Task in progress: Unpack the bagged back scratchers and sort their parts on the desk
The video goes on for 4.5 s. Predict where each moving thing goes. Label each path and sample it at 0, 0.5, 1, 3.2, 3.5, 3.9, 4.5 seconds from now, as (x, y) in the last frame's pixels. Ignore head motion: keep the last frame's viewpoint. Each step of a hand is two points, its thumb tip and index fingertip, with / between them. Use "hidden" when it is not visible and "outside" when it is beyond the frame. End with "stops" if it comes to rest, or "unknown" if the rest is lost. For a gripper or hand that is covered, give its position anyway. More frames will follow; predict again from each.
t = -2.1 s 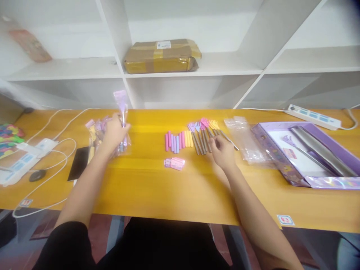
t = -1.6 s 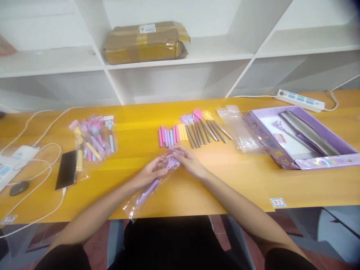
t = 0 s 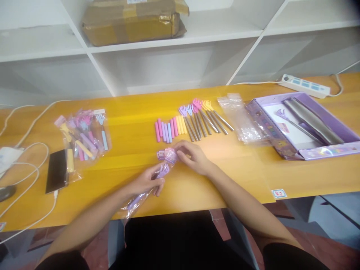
purple back scratcher with metal shaft: (148, 187) (145, 185) (186, 164) (182, 174) (198, 194) (211, 184) (186, 176)
purple handle grip: (135, 202) (134, 201) (167, 179) hidden (174, 194) (162, 199) (164, 186)
clear plastic bag: (145, 190) (142, 190) (190, 158) (243, 119) stops
left hand: (168, 179)/(172, 165) (158, 177)/(167, 171) (166, 195)/(171, 189) (162, 176)/(163, 182) (172, 192)/(166, 200) (161, 200)/(154, 209) (162, 188)/(157, 195)
right hand: (177, 153)/(173, 154) (176, 145)/(175, 146) (202, 136)/(192, 145) (163, 171)/(174, 183) (176, 184)/(185, 201) (208, 169)/(216, 190) (207, 162)/(192, 170)

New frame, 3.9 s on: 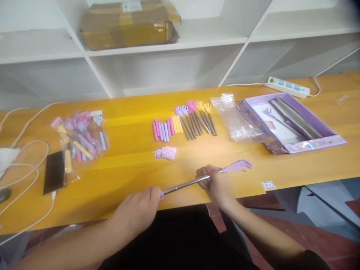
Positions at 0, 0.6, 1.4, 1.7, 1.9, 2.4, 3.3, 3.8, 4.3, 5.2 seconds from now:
purple back scratcher with metal shaft: (205, 178) (182, 171) (195, 192) (205, 200) (245, 179) (211, 148) (184, 124) stops
purple handle grip: (161, 195) (162, 182) (174, 197) (175, 203) (147, 196) (147, 176) (147, 150) (161, 129) (158, 133) (158, 133)
left hand: (160, 196)/(153, 205) (160, 184)/(156, 191) (167, 196)/(164, 203) (169, 202)/(165, 210) (145, 197)/(145, 203) unknown
right hand: (203, 164)/(211, 183) (201, 157)/(188, 166) (177, 190)/(187, 204) (188, 196)/(200, 209) (232, 172)/(243, 192) unknown

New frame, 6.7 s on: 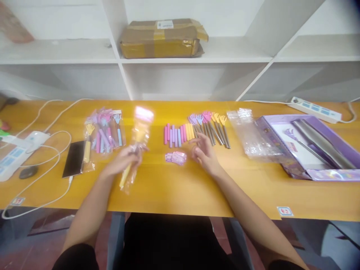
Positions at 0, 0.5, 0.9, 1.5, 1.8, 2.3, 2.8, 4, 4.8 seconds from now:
yellow back scratcher with metal shaft: (134, 152) (162, 186) (164, 187) (162, 187) (159, 193) (159, 193) (193, 196) (180, 171) (194, 180)
yellow handle grip: (125, 175) (151, 206) (152, 207) (149, 206) (145, 209) (146, 213) (187, 214) (165, 192) (176, 197)
clear plastic bag: (134, 152) (162, 189) (163, 189) (161, 191) (158, 195) (160, 196) (203, 171) (255, 130) (254, 132)
pink paper label: (144, 115) (179, 153) (176, 155) (183, 161) (196, 148) (180, 157) stops
left hand: (136, 158)/(143, 153) (177, 166)/(177, 161) (179, 170)/(179, 169) (179, 174)/(182, 166) (180, 180)/(183, 171) (177, 176)/(179, 175) (184, 214)/(191, 199) (180, 173)/(180, 181) (185, 187)/(189, 181)
right hand: (195, 148)/(195, 136) (178, 158)/(179, 150) (180, 159)/(178, 157) (190, 155)/(186, 159) (196, 145)/(194, 150) (182, 161)/(182, 166) (221, 150)/(216, 160) (255, 105)/(256, 102) (189, 179)/(187, 191)

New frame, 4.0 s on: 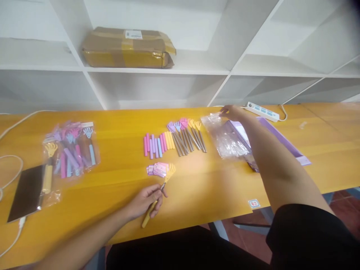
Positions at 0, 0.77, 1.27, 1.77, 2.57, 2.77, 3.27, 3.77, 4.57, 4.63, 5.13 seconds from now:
yellow back scratcher with metal shaft: (161, 188) (176, 196) (196, 217) (207, 236) (249, 147) (259, 127) (202, 132) (200, 133) (203, 135) stops
yellow handle grip: (148, 216) (161, 219) (169, 221) (173, 241) (120, 219) (140, 178) (133, 158) (135, 160) (151, 165) (155, 156) (169, 139)
left hand: (162, 190)/(164, 197) (169, 204)/(173, 195) (167, 223)/(164, 226) (170, 243)/(164, 252) (120, 221)/(114, 233) (140, 181)/(132, 191) (134, 158)/(133, 169) (137, 159)/(141, 166) (147, 168)/(150, 165) (145, 167)/(149, 161) (139, 164)/(145, 164)
right hand: (222, 112)/(222, 109) (171, 197)/(171, 208) (172, 216)/(182, 232) (182, 228)/(196, 246) unknown

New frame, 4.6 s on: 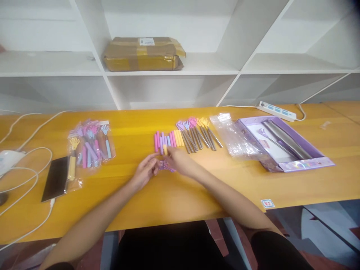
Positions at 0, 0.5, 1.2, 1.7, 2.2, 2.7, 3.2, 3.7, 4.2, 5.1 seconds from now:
yellow handle grip: (165, 151) (178, 136) (180, 138) stops
yellow back scratcher with metal shaft: (74, 150) (74, 150) (74, 150) (73, 153) (115, 168) (166, 187) (165, 189) (165, 191) (165, 194) (166, 191)
yellow handle grip: (72, 168) (72, 168) (72, 168) (72, 172) (112, 187) (163, 207) (162, 209) (160, 210) (159, 214) (162, 211)
clear plastic bag: (74, 161) (74, 161) (74, 161) (73, 160) (112, 176) (161, 195) (161, 198) (161, 199) (160, 203) (162, 199)
pink paper label: hidden hidden (71, 134) (73, 133) (120, 143) (172, 154) (167, 155) (175, 159) (175, 162) (173, 159)
left hand: (157, 159)/(160, 155) (152, 157)/(156, 157) (132, 150)/(135, 149) (81, 151)/(71, 155) unknown
right hand: (168, 153)/(168, 155) (179, 134)/(181, 134) (184, 136)/(184, 136) (195, 144)/(191, 146) (181, 159)/(179, 148) (169, 156)/(166, 155) (169, 160)/(167, 156) (182, 152)/(178, 155) (183, 148)/(182, 151) (177, 156)/(176, 157)

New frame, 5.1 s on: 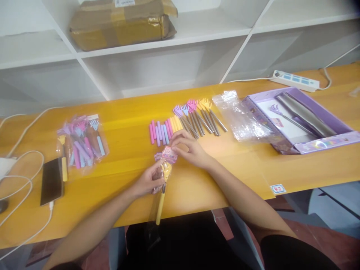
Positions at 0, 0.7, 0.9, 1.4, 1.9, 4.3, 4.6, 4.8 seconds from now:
yellow back scratcher with metal shaft: (164, 188) (160, 181) (164, 194) (168, 185) (168, 173) (247, 169) (256, 161) (267, 134)
yellow handle grip: (160, 209) (162, 203) (169, 210) (159, 201) (158, 194) (179, 126) stops
clear plastic bag: (160, 197) (158, 191) (162, 202) (230, 122) (243, 90) (252, 114) stops
left hand: (169, 179)/(168, 157) (161, 173)/(163, 159) (170, 185)/(172, 178) (174, 193)/(173, 193) (170, 182)/(172, 188) (179, 121)/(179, 118) (179, 121)/(178, 118) (171, 123)/(173, 119)
right hand: (173, 149)/(172, 150) (172, 146)/(168, 146) (163, 150)/(165, 155) (312, 36)/(266, 62) (243, 71)/(242, 85) (233, 157)/(239, 173) (239, 149)/(238, 161) (243, 128)/(247, 139)

